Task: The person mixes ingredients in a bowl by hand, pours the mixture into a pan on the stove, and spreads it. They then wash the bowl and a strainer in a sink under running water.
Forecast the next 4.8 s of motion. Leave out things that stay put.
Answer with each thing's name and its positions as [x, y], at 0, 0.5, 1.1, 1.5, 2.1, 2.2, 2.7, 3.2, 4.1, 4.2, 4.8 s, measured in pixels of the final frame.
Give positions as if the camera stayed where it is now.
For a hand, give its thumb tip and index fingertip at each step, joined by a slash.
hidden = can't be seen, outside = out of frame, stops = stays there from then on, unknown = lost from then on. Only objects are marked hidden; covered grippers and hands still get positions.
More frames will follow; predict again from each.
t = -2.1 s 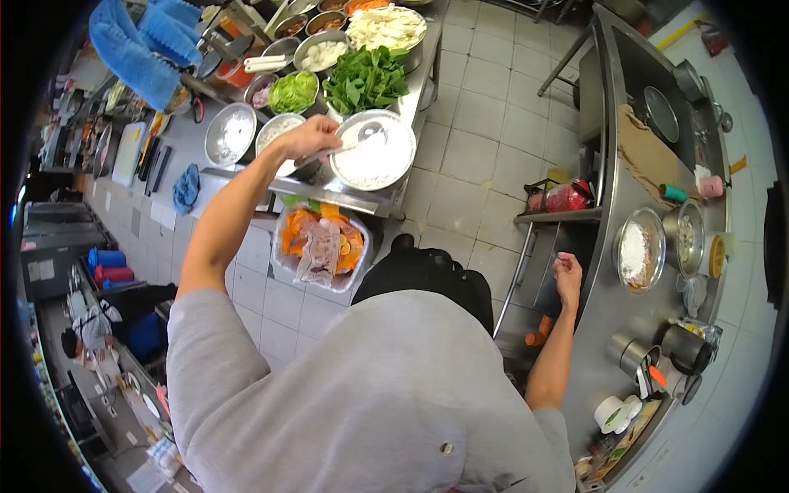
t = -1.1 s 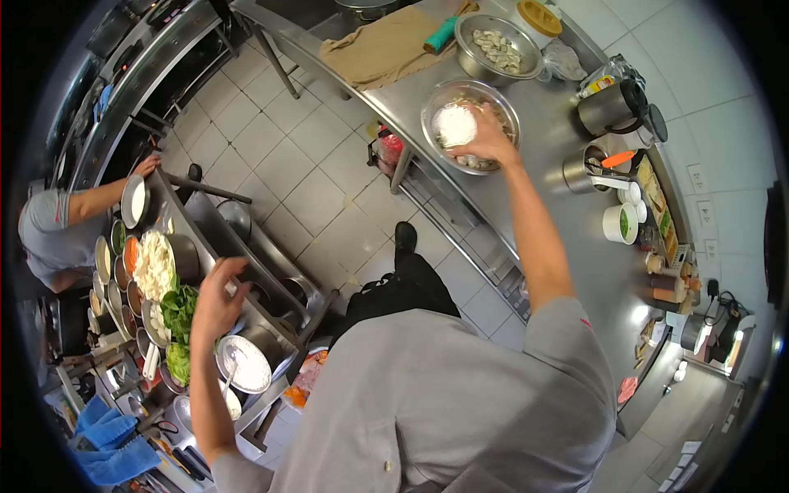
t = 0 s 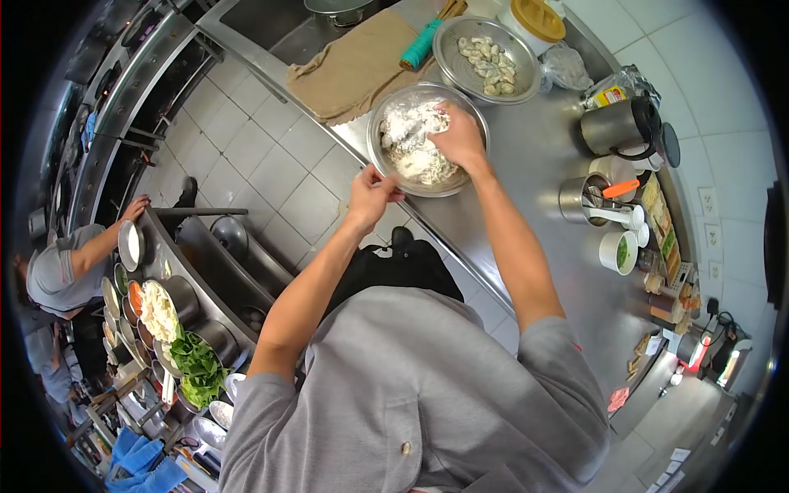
steel mixing bowl with flour and vegetable mixture: [428, 139] [409, 140] [413, 135] [409, 152] [374, 113] [367, 103] [358, 104] [383, 122] [378, 120] [375, 124] [372, 125]
left hand: [396, 172]/[392, 177] [362, 155]/[356, 158] [377, 162]/[372, 161] [373, 174]/[377, 171] [334, 144]/[338, 140] [326, 141]/[328, 135] [323, 137]/[327, 132] [341, 153]/[345, 151] [338, 151]/[341, 150] [336, 151]/[341, 148] [342, 160]/[347, 159]
right hand: [427, 138]/[437, 107] [413, 165]/[392, 135] [379, 153]/[397, 108] [406, 126]/[406, 98] [417, 76]/[419, 60] [420, 66]/[422, 49] [392, 73]/[398, 50] [382, 140]/[378, 92] [342, 132]/[364, 89] [341, 157]/[346, 111] [375, 119]/[394, 81]

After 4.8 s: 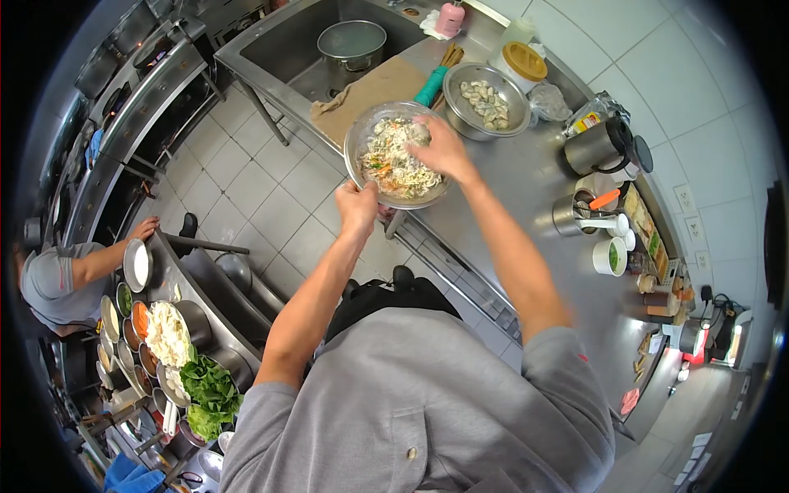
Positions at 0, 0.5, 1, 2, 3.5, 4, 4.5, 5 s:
steel mixing bowl with flour and vegetable mixture: [401, 154] [411, 161] [421, 135] [434, 190] [425, 172] [427, 161] [423, 170] [426, 156]
left hand: [376, 183]/[380, 182] [376, 180]/[378, 179] [375, 156]/[379, 154] [400, 201]/[391, 194] [382, 182]/[376, 175] [410, 192]/[401, 186] [378, 173]/[373, 168] [410, 184]/[404, 191]
right hand: [405, 148]/[419, 117] [426, 140]/[433, 128] [463, 92]/[465, 83] [433, 178]/[453, 159] [420, 195]/[412, 165] [421, 148]/[425, 139] [429, 197]/[408, 169] [431, 154]/[436, 127]

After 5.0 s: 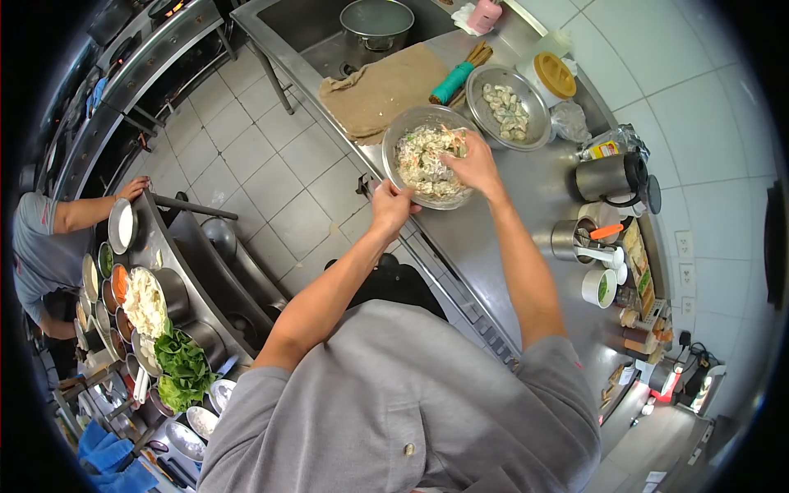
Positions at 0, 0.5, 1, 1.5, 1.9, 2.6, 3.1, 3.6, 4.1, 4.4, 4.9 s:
steel mixing bowl with flour and vegetable mixture: [435, 157] [422, 162] [423, 151] [412, 153] [406, 156] [403, 158] [399, 157] [401, 156] [392, 156] stops
left hand: [413, 184]/[405, 190] [384, 171]/[377, 163] [403, 179]/[390, 176] [395, 187]/[387, 182] [372, 174]/[366, 170] [385, 186]/[379, 187] [362, 177]/[363, 173] [362, 164]/[353, 164] [368, 189]/[358, 189] [350, 175]/[343, 171] [347, 152]/[342, 149]
right hand: [441, 157]/[452, 130] [399, 188]/[387, 150] [429, 134]/[440, 112] [409, 151]/[423, 130] [381, 188]/[370, 149] [415, 158]/[417, 124] [382, 185]/[368, 143] [411, 149]/[420, 115] [396, 158]/[406, 131] [366, 173]/[357, 140] [398, 152]/[399, 119]

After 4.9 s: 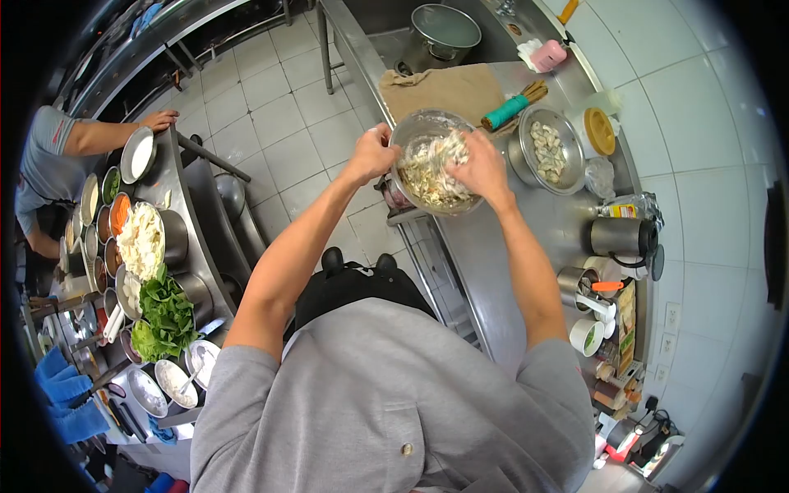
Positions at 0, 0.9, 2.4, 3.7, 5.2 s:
steel mixing bowl with flour and vegetable mixture: [440, 161] [436, 163] [411, 136] [288, 1] outside
left hand: [398, 148]/[393, 144] [402, 174]/[397, 174] [384, 169]/[376, 145] [262, 22]/[264, 14] outside
right hand: [451, 163]/[460, 133] [425, 175]/[434, 146] [416, 119]/[417, 109] [301, 4]/outside outside

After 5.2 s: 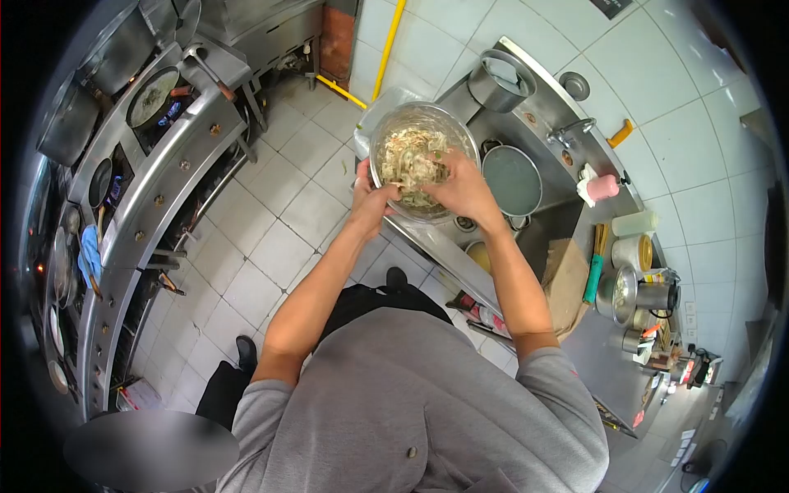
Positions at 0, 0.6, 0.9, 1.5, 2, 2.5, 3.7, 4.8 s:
steel mixing bowl with flour and vegetable mixture: [424, 160] [435, 161] [433, 147] [450, 167] [437, 162] [438, 185] [445, 170] [442, 182]
left hand: [397, 191]/[384, 159] [397, 184]/[391, 154] [400, 186]/[389, 150] [427, 194]/[410, 154] [409, 191]/[396, 165] [396, 205]/[389, 170] [417, 200]/[404, 162] [412, 211]/[400, 175]
right hand: [423, 186]/[427, 159] [432, 194]/[409, 172] [444, 138]/[440, 103] [430, 158]/[435, 150] [448, 173]/[451, 156] [433, 227]/[405, 204] [444, 141]/[449, 126] [422, 156]/[417, 164]

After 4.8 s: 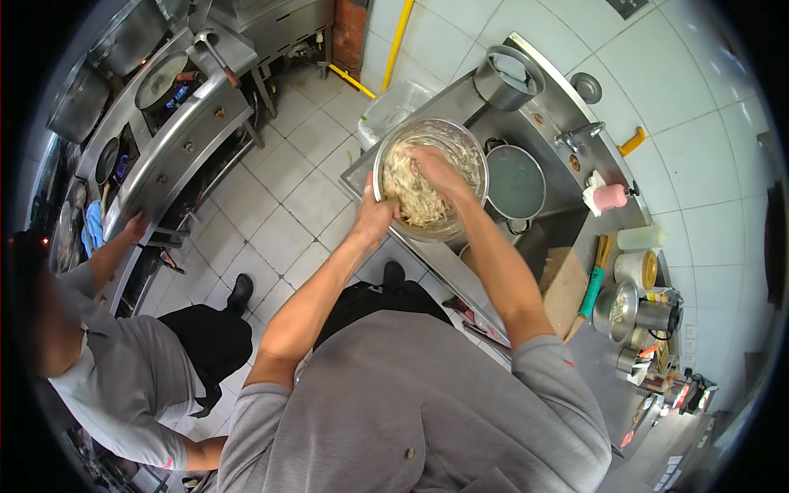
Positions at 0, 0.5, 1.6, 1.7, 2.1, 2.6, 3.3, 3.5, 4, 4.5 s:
steel mixing bowl with flour and vegetable mixture: [430, 177] [413, 164] [427, 166] [423, 168] [412, 158] [417, 163] [404, 152] [391, 155] [380, 155] [382, 182]
left hand: [396, 206]/[387, 168] [383, 192]/[367, 152] [392, 197]/[389, 169] [390, 197]/[386, 166] [381, 185]/[365, 146] [390, 188]/[382, 159] [372, 180]/[361, 149] [358, 185]/[349, 151] [354, 190]/[336, 161] [344, 188]/[340, 179]
right hand: [409, 149]/[406, 158] [407, 166]/[399, 171] [405, 146]/[403, 145] [397, 158]/[399, 165] [416, 160]/[412, 168] [442, 114]/[428, 102] [395, 187]/[379, 154] [411, 179]/[392, 153] [394, 117]/[385, 81] [388, 145]/[380, 117]

